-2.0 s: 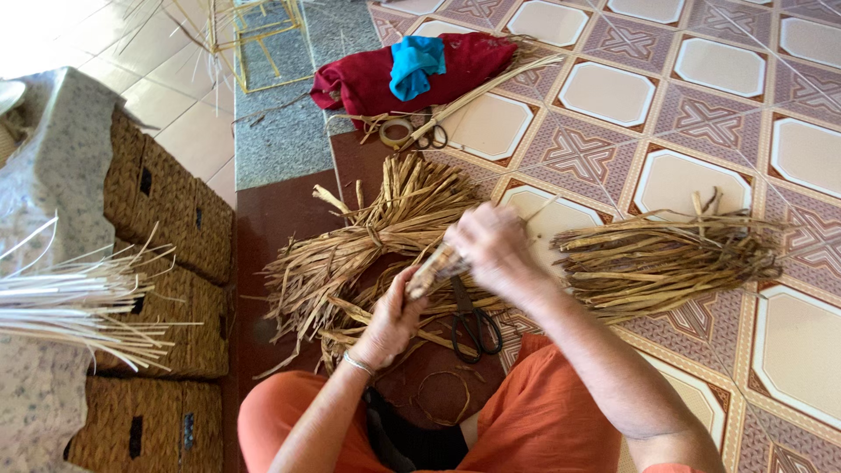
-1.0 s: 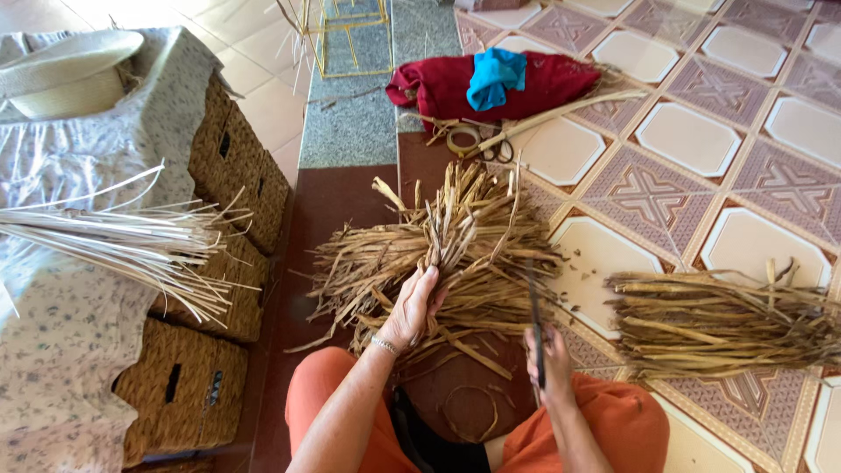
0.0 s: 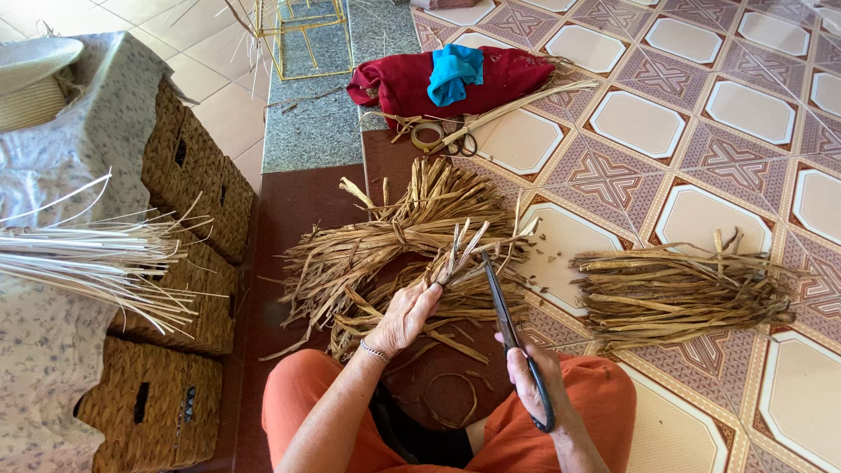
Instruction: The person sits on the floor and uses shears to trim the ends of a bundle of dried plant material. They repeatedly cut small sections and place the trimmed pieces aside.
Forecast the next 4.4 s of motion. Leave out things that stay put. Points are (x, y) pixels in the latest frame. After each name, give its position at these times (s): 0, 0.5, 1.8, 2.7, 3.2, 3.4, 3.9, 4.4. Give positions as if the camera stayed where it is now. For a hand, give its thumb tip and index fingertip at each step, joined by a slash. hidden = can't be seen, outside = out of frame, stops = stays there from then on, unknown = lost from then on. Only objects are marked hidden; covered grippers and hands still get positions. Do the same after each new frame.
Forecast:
large black-handled shears: (513, 342) (512, 344) (522, 339) (515, 355) (510, 343) (510, 348) (504, 357) (498, 351)
thick bundle of dried stalks: (440, 273) (445, 280) (445, 303) (436, 297) (435, 306) (434, 300) (435, 298) (428, 300)
left hand: (435, 294)/(433, 296) (441, 297)/(438, 302) (447, 316)/(441, 316) (443, 306)/(447, 297) (448, 316)/(441, 310) (437, 306)/(441, 282) (444, 307)/(445, 278) (435, 308)/(438, 286)
right hand: (511, 352)/(501, 336) (512, 356)/(503, 334) (511, 351)/(518, 318) (509, 365)/(501, 348) (505, 349)/(499, 335) (506, 350)/(494, 345) (511, 373)/(493, 352) (496, 362)/(479, 351)

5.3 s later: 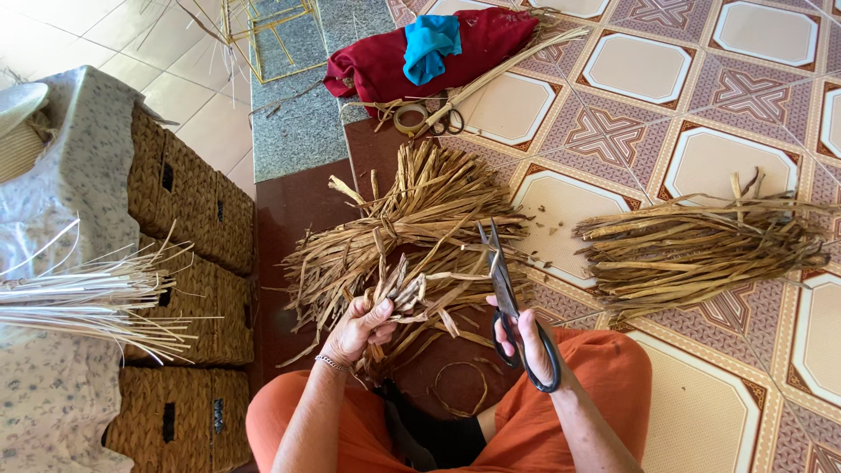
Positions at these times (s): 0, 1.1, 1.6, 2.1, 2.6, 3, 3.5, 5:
large black-handled shears: (510, 307) (489, 354) (484, 352) (487, 351) (491, 344) (489, 342) (502, 337) hidden
thick bundle of dried stalks: (392, 300) (393, 281) (407, 286) (410, 287) (410, 285) (414, 287) (413, 285) (497, 245)
left hand: (390, 302)/(387, 317) (411, 291)/(410, 289) (419, 293)/(425, 296) (418, 293)/(425, 304) (413, 289)/(424, 299) (421, 294)/(431, 301) (418, 292)/(428, 300) (516, 236)/(500, 217)
right hand: (529, 313)/(491, 298) (495, 361)/(476, 345) (489, 363)/(475, 338) (479, 366)/(487, 328) (483, 362)/(492, 321) (480, 361)/(490, 324) (508, 347)/(488, 336) (427, 324)/(449, 282)

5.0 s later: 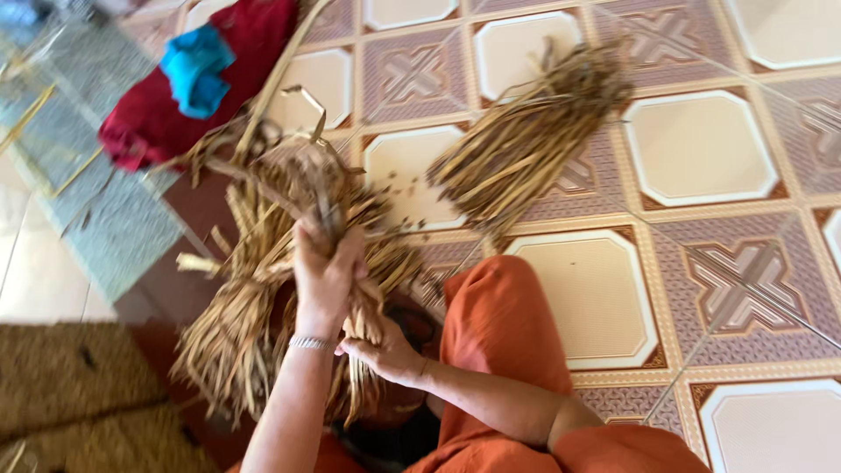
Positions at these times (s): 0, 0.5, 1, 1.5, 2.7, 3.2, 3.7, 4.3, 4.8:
large black-handled shears: hidden (381, 324) (381, 324) (381, 324) (394, 305) (401, 282) (410, 272) (399, 313) (409, 306)
thick bundle of dried stalks: (339, 250) (555, 187) (581, 187) (588, 189) (586, 196) stops
small bunch of dried stalks: hidden hidden hidden hidden (339, 271) (306, 283) (368, 303) (363, 305) (368, 300)
left hand: (361, 225)/(338, 215) (472, 234)/(468, 203) (381, 307)/(380, 291) (353, 337)/(354, 322) (352, 297)/(321, 278) (307, 307)/(309, 303) (357, 329)/(364, 321) (372, 294)/(374, 294) (373, 293)/(377, 295)
right hand: (346, 344)/(350, 291) (550, 162)/(553, 160) (558, 175)/(586, 182) (486, 234)/(489, 203) (421, 333)/(414, 305) (408, 285)/(401, 286) (421, 280)/(406, 271) (417, 325)/(400, 305) (417, 308)/(405, 312)

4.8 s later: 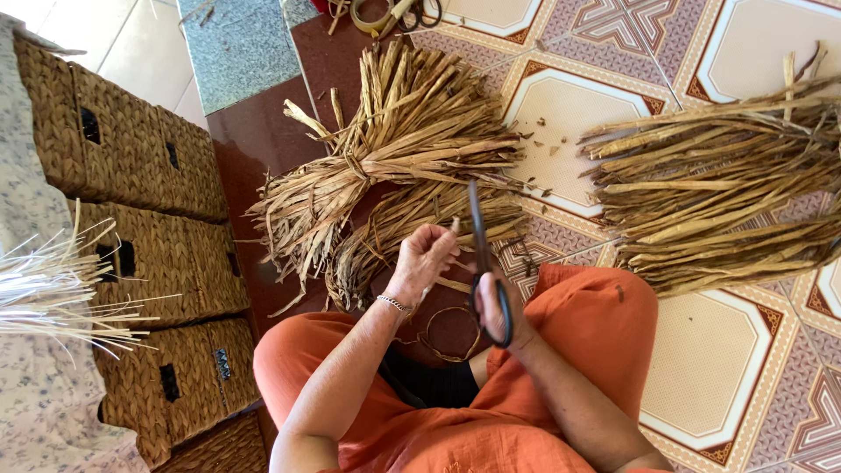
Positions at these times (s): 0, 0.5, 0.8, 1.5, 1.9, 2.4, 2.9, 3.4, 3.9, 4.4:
large black-handled shears: (485, 268) (540, 230) (511, 246) (488, 264) (539, 243) (570, 235) (521, 241) (503, 253) stops
small bunch of dried stalks: (444, 239) (435, 283) (440, 225) (449, 228) (425, 216) (485, 223) (458, 206) (459, 215) stops
left hand: (453, 235)/(454, 238) (462, 281)/(462, 274) (452, 228)/(448, 231) (462, 234)/(461, 239) (434, 211)/(438, 218) (504, 225)/(503, 219) (473, 203)/(473, 200) (470, 214)/(470, 216) stops
right hand: (488, 270)/(470, 267) (536, 240)/(522, 231) (511, 255)/(495, 241) (490, 272)/(479, 261) (551, 248)/(515, 243) (578, 240)/(545, 231) (525, 247)/(504, 233) (502, 262)/(497, 244) (496, 264)/(498, 244) (497, 262)/(491, 256)

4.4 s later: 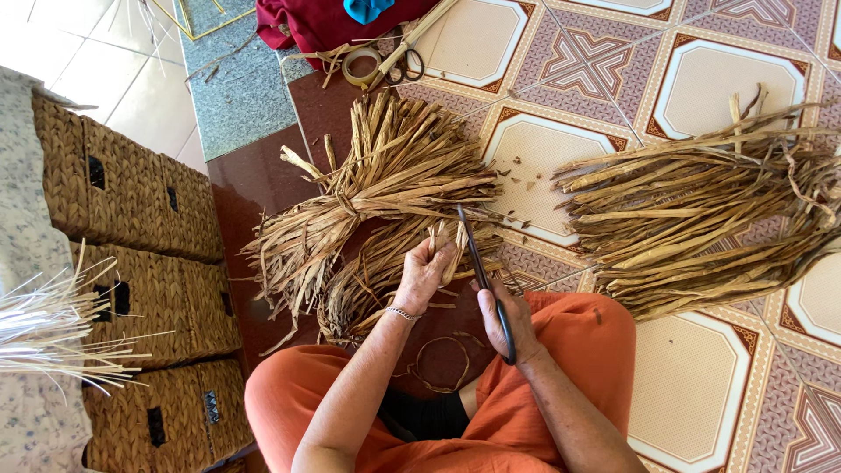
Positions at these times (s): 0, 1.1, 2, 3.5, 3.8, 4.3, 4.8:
large black-handled shears: (484, 284) (526, 260) (489, 283) (542, 261) (538, 258) (480, 283) (480, 286)
small bunch of dried stalks: (444, 247) (464, 242) (435, 244) (448, 229) (459, 253) (426, 241) (430, 247)
left hand: (453, 245)/(457, 244) (485, 244)/(478, 239) (449, 241)/(451, 241) (453, 235)/(445, 226) (467, 257)/(458, 249) (437, 239)/(440, 249) (451, 251)/(452, 254)
right hand: (484, 292)/(479, 286) (529, 266)/(511, 258) (487, 292)/(479, 272) (551, 265)/(521, 261) (547, 262)/(517, 260) (479, 289)/(473, 274) (480, 292)/(473, 281)

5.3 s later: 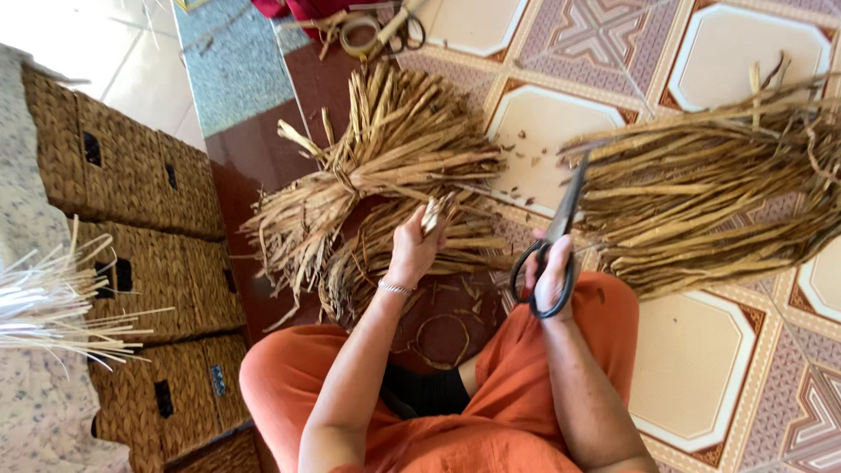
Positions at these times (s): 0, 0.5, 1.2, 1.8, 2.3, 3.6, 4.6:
large black-handled shears: (557, 236) (571, 237) (487, 261) (490, 259) (564, 235) (487, 262) (485, 265)
small bunch of dried stalks: (431, 221) (479, 258) (433, 220) (437, 222) (479, 233) (431, 222) (429, 225)
left hand: (441, 224)/(439, 213) (487, 264)/(495, 251) (460, 224)/(458, 218) (463, 226)/(461, 224) (478, 235)/(475, 230) (454, 222)/(451, 222) (454, 224)/(453, 226)
right hand: (568, 240)/(533, 236) (586, 242)/(550, 231) (488, 269)/(484, 251) (492, 267)/(485, 260) (575, 243)/(542, 234) (485, 270)/(481, 258) (485, 272)/(482, 262)

